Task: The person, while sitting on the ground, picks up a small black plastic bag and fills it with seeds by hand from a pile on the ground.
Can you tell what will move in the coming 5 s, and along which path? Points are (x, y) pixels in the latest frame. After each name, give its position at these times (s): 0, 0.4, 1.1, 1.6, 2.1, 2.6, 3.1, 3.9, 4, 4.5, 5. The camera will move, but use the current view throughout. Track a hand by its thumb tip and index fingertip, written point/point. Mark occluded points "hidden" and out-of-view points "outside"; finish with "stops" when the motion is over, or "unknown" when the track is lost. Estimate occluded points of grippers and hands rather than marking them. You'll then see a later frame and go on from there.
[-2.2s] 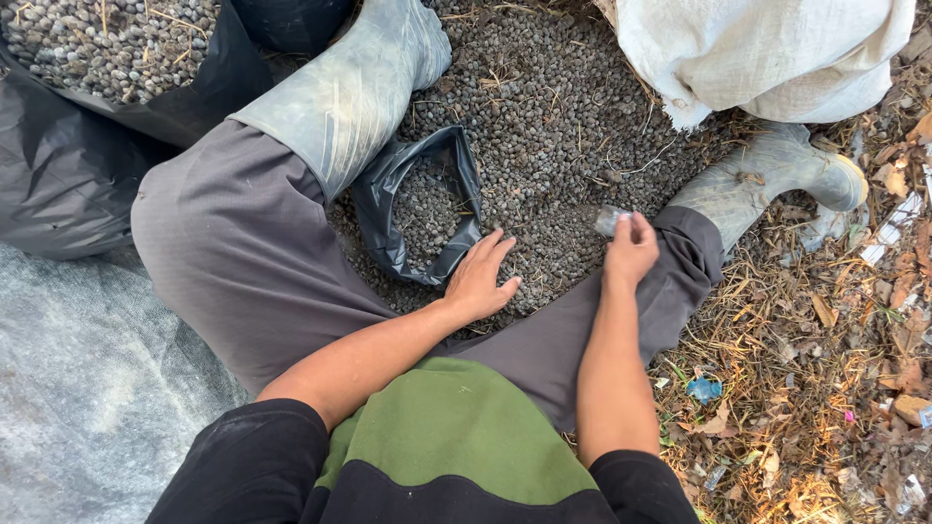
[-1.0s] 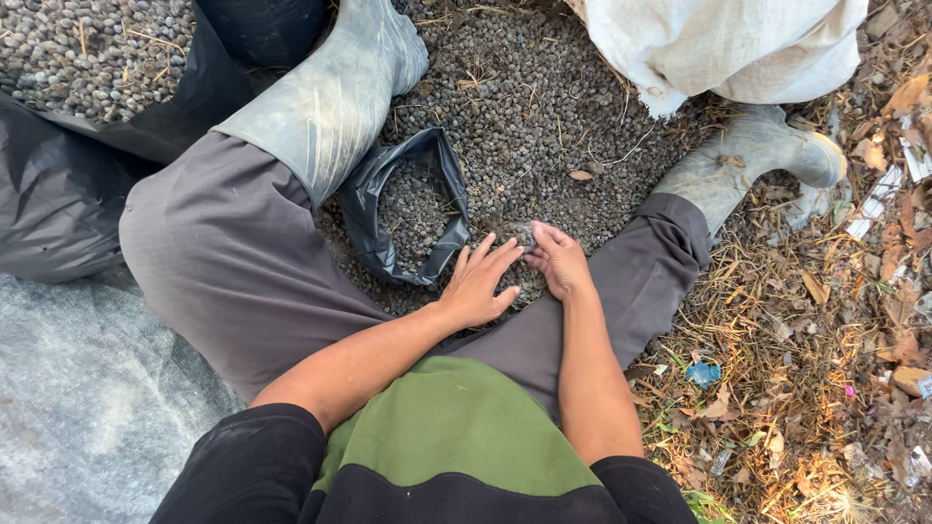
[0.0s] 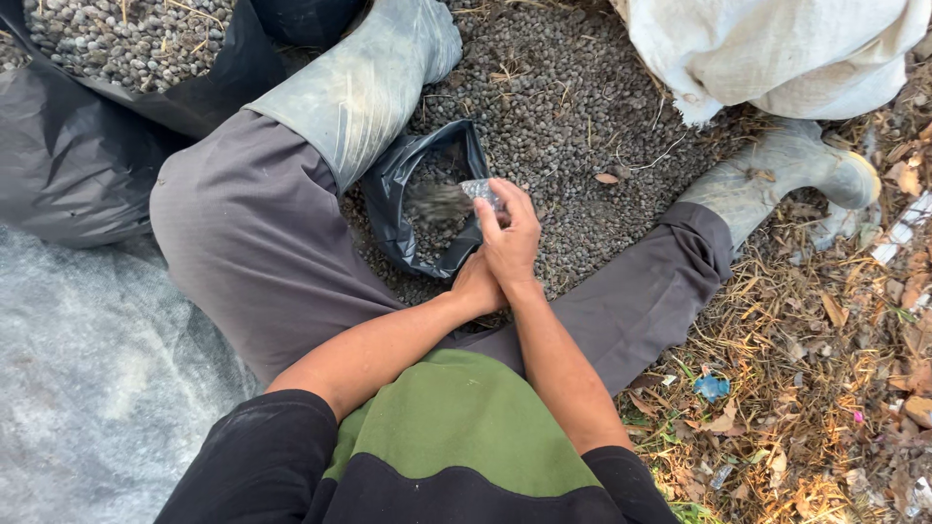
small clear plastic cup: (479, 194) (602, 219) (541, 241) (541, 257) (552, 251) (560, 218) (469, 168) (578, 215) (558, 220) (539, 241) (556, 235)
left hand: (528, 284)/(517, 256) (519, 276)/(510, 232) (513, 277)/(510, 250) (525, 274)/(520, 265) (557, 174)/(527, 125) (515, 272)/(512, 252) (517, 274)/(509, 258) (508, 276)/(491, 235) (508, 276)/(492, 236) (513, 288)/(510, 246) (516, 274)/(514, 249)
right hand: (485, 203)/(496, 183) (609, 213)/(620, 203) (548, 238)/(545, 229) (558, 248)/(550, 240) (565, 245)/(554, 237) (582, 217)/(573, 207) (465, 183)/(481, 159) (585, 211)/(589, 202) (572, 215)/(573, 204) (542, 240)/(537, 230) (577, 233)/(567, 223)

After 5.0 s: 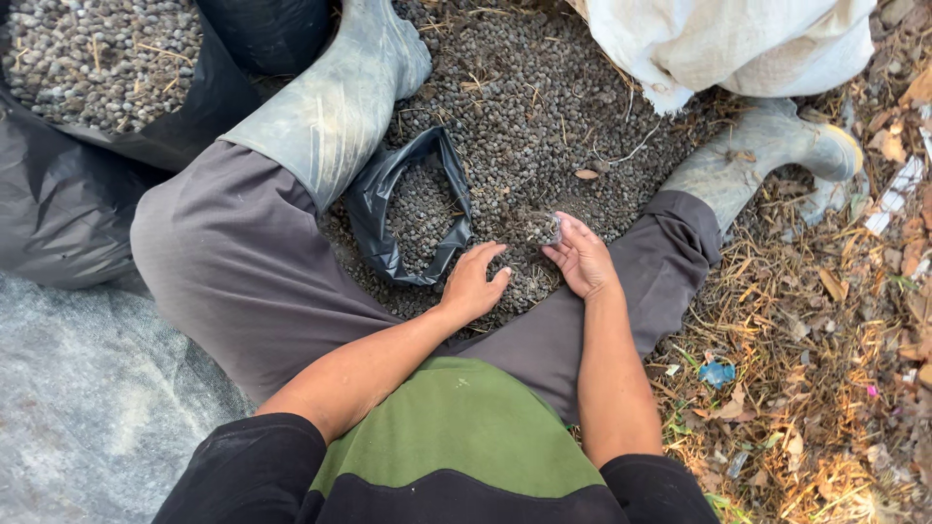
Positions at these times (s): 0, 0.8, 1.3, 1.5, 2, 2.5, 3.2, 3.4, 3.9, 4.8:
small clear plastic cup: (545, 229) (545, 195) (560, 216) (537, 231) (530, 245) (535, 251) (527, 255) (536, 244) (468, 190) (565, 207)
left hand: (507, 271)/(503, 246) (505, 271)/(499, 245) (507, 278)/(492, 242) (507, 281)/(494, 245) (517, 286)/(522, 254) (518, 257)/(504, 232) (474, 113)/(450, 80) (487, 146)/(485, 128) (505, 279)/(499, 246) (502, 267)/(482, 224)
right hand: (565, 224)/(555, 214) (554, 196)/(562, 180) (566, 210)/(570, 200) (542, 223)/(540, 213) (538, 236)/(530, 229) (554, 239)/(540, 232) (539, 247)/(525, 240) (558, 235)/(544, 226) (485, 192)/(494, 173) (577, 200)/(583, 191)

